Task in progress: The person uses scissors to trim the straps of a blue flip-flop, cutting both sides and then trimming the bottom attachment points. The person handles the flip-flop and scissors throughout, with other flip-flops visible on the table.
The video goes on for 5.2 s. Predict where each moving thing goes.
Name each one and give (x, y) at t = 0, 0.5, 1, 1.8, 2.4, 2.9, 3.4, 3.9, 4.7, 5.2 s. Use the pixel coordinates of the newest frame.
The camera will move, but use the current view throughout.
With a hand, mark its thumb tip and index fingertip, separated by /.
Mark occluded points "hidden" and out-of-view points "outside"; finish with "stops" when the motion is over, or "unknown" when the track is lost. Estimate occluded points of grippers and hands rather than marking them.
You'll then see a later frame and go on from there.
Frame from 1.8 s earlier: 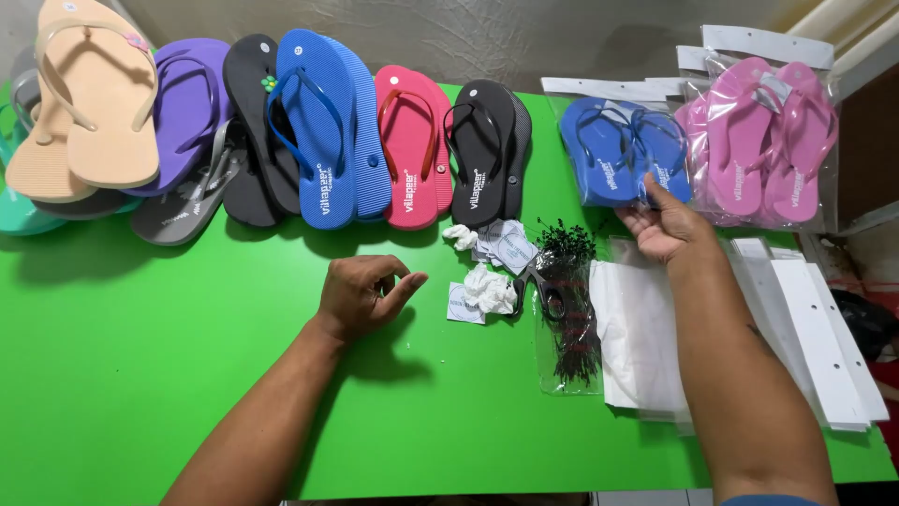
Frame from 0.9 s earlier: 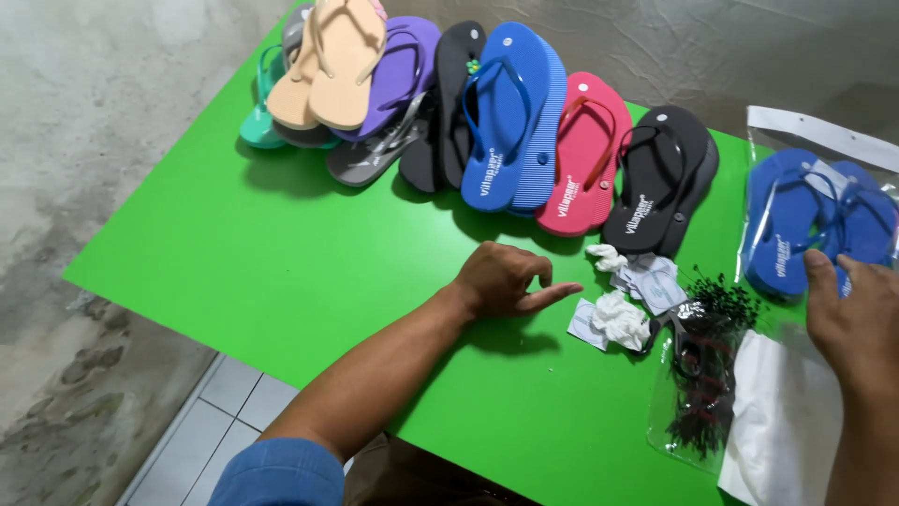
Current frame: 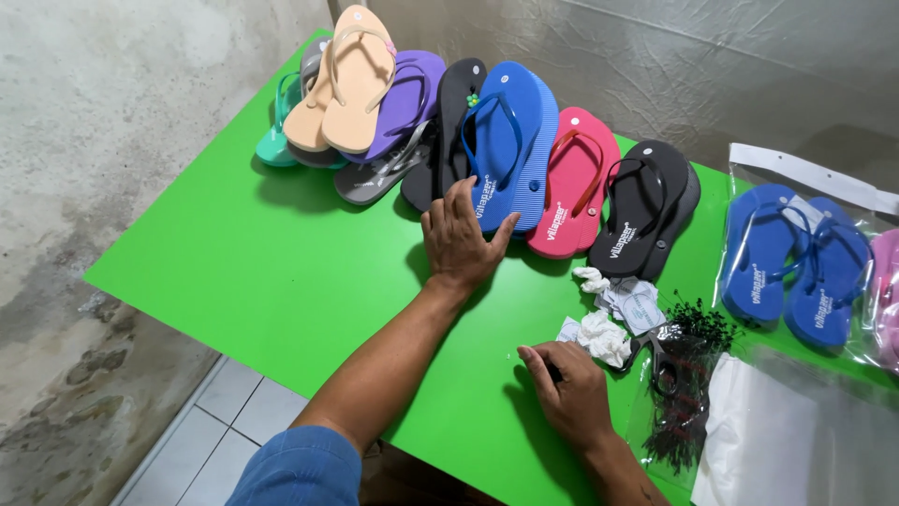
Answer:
blue flip-flop, right foot: (504, 145) (603, 201) (681, 285) (653, 274) (614, 280) (604, 285) (595, 289) (593, 290) (510, 223) (583, 318)
blue flip-flop, left foot: (537, 160) (537, 160) (527, 146) (536, 183) (549, 233) (536, 243) (519, 219) (487, 211) stops
left hand: (516, 217)/(471, 180) (578, 295)/(544, 233) (570, 224)/(510, 163) (455, 237)/(493, 231) (548, 310)/(546, 275) (545, 281)/(533, 265) (527, 240)/(500, 213) (494, 237)/(498, 221) (500, 234)/(505, 228) (563, 326)/(570, 300)
right hand: (523, 357)/(528, 363) (603, 350)/(610, 306) (620, 329)/(644, 315) (630, 327)/(626, 325) (612, 326)/(610, 326) (593, 328)/(597, 330) (596, 337)/(595, 334) (608, 336)/(590, 335) (534, 365)/(525, 336) (624, 334)/(618, 314)

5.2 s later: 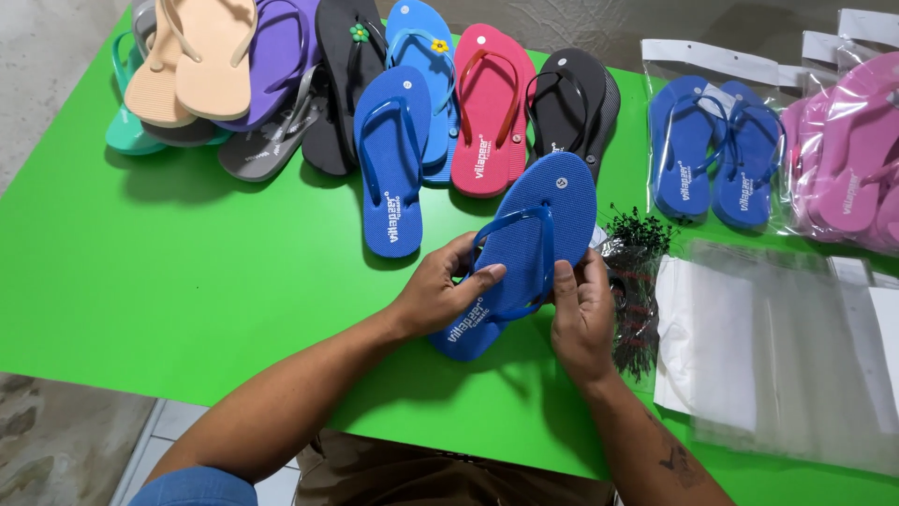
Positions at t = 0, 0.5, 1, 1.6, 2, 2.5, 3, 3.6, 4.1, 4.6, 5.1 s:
blue flip-flop, right foot: (523, 253) (493, 274) (478, 252) (477, 273) (467, 269) (467, 269) (467, 269) (484, 264) (508, 246) (518, 243) (520, 255)
black-handled scissors: (608, 279) (608, 279) (603, 266) (665, 270) (559, 267) (527, 293) (532, 275) (565, 260) (609, 260) (618, 268) (610, 282)
left hand: (503, 266)/(505, 237) (499, 269)/(498, 215) (470, 239)/(461, 195) (486, 251)/(438, 180) (522, 304)/(526, 263) (519, 304)/(525, 294) (492, 257)/(496, 246) (468, 236)/(457, 237) (486, 261)/(480, 242) (486, 265)/(486, 247) (478, 246)/(484, 212)
right hand: (565, 261)/(556, 240) (546, 270)/(535, 252) (601, 275)/(625, 278) (663, 266)/(672, 261) (570, 274)/(576, 272) (527, 285)/(545, 292) (518, 291)/(534, 283) (535, 275)/(550, 267) (560, 279)/(584, 266) (570, 287)/(593, 270) (539, 312)/(572, 282)

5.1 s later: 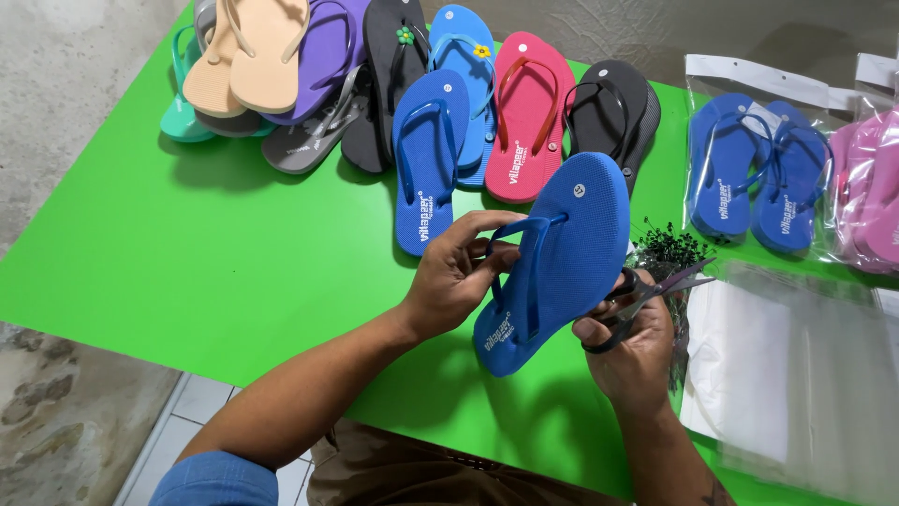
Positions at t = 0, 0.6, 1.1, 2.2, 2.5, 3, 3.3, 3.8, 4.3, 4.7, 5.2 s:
blue flip-flop, right foot: (555, 261) (553, 282) (548, 277) (521, 254) (521, 256) (521, 254) (518, 250) (507, 238) stops
black-handled scissors: (646, 295) (649, 296) (643, 293) (591, 298) (588, 309) (588, 310) (584, 309) (546, 308) (534, 302) (539, 298) (542, 294)
left hand: (513, 250)/(522, 216) (522, 265)/(522, 232) (517, 244)/(547, 228) (485, 283)/(540, 219) (483, 287)/(545, 219) (484, 286)/(544, 218) (482, 284)/(542, 218) (465, 278)/(513, 205) (469, 282)/(513, 206) stops
right hand: (571, 321)/(606, 293) (585, 331)/(615, 291) (576, 306)/(609, 286) (582, 325)/(606, 322) (578, 340)/(604, 336) (579, 341)/(605, 341) (569, 339)/(597, 345) (541, 328)/(570, 337) (514, 320)/(550, 330) (518, 318)/(557, 327) (523, 316)/(562, 327)

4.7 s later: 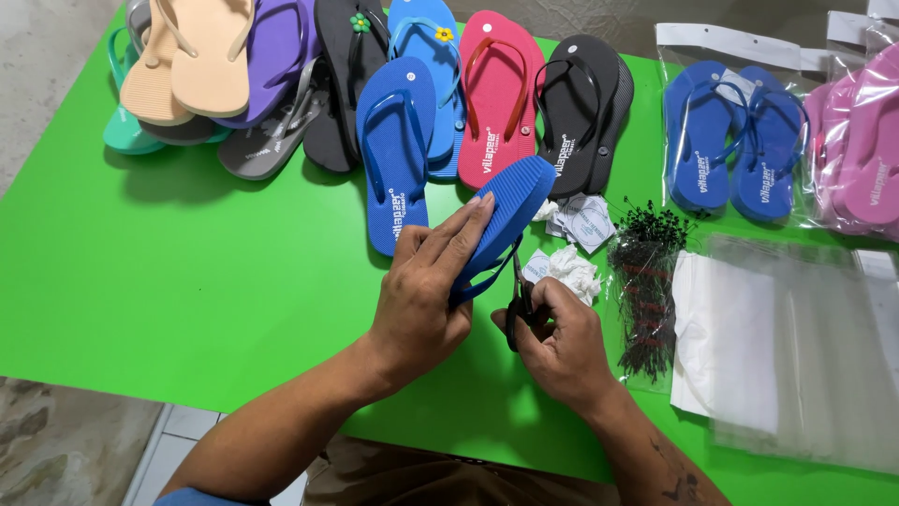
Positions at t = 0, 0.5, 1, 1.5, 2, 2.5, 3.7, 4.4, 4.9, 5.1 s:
blue flip-flop, right foot: (485, 240) (482, 240) (470, 239) (490, 299) (501, 313) (500, 316) (483, 303) (479, 275) (466, 268) (471, 270)
black-handled scissors: (518, 294) (521, 289) (509, 299) (604, 262) (601, 281) (598, 286) (572, 269) (596, 272) (542, 306) (548, 308)
left hand: (447, 288)/(485, 205) (448, 287)/(486, 202) (455, 265)/(473, 190) (497, 264)/(504, 229) (518, 276)/(519, 267) (514, 275)/(517, 274) (489, 302)/(518, 246) (527, 341)/(488, 185) (489, 266)/(474, 193) (500, 276)/(481, 197)
right hand: (499, 315)/(539, 322) (504, 313)/(544, 322) (506, 319)/(535, 325) (560, 283)/(572, 281) (536, 314)/(561, 289) (529, 321)/(556, 295) (540, 287)/(553, 306) (558, 284)/(568, 294) (541, 326)/(568, 330) (540, 327)/(565, 326)

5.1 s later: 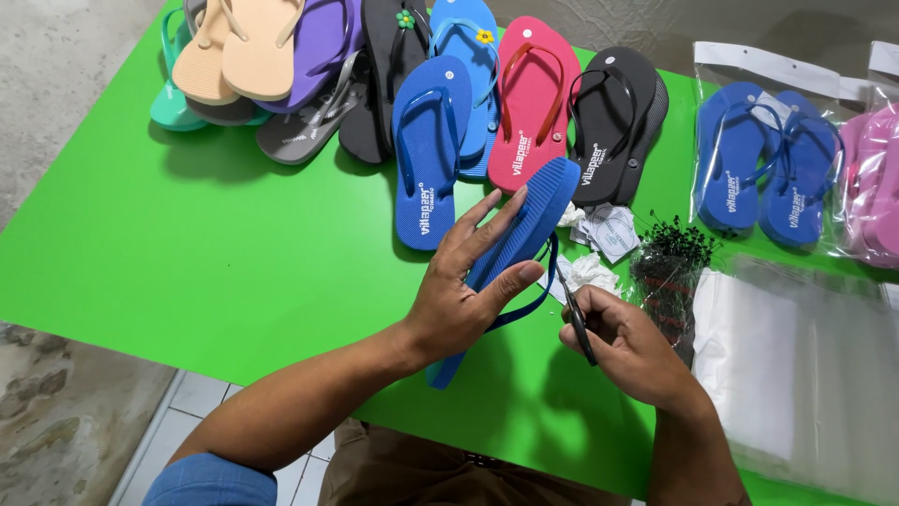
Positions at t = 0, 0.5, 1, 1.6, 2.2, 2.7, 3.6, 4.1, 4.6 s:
right hand: (563, 329)/(588, 330) (561, 324)/(569, 336) (558, 321)/(574, 329) stops

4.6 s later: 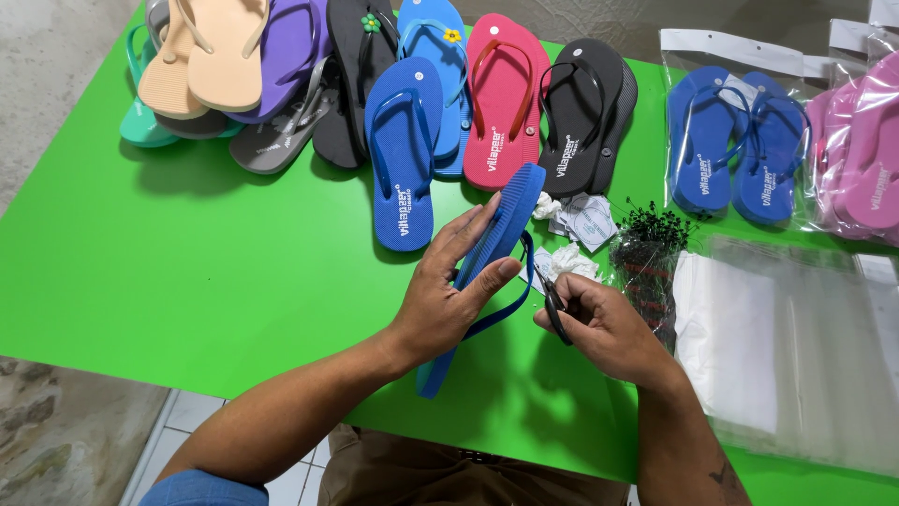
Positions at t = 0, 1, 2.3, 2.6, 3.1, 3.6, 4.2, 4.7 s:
blue flip-flop, right foot: (483, 268) (481, 267) (478, 263) (491, 273) (511, 272) (509, 281) (507, 311) (507, 287)
black-handled scissors: (549, 297) (540, 304) (565, 265) (579, 261) (586, 258) (590, 272) (593, 289) (597, 262)
left hand: (517, 260)/(497, 190) (509, 252)/(489, 184) (428, 209)/(462, 212) (449, 214)/(482, 218) (489, 231)/(521, 212) (474, 219)/(501, 218) (468, 224)/(511, 259) (498, 241)/(505, 247)
right hand: (538, 314)/(559, 322) (534, 321)/(559, 330) (534, 290)/(547, 277) (545, 278)/(553, 266) (543, 270)/(554, 269) (543, 296)/(561, 286) (533, 327)/(554, 291) (559, 273)/(567, 267)

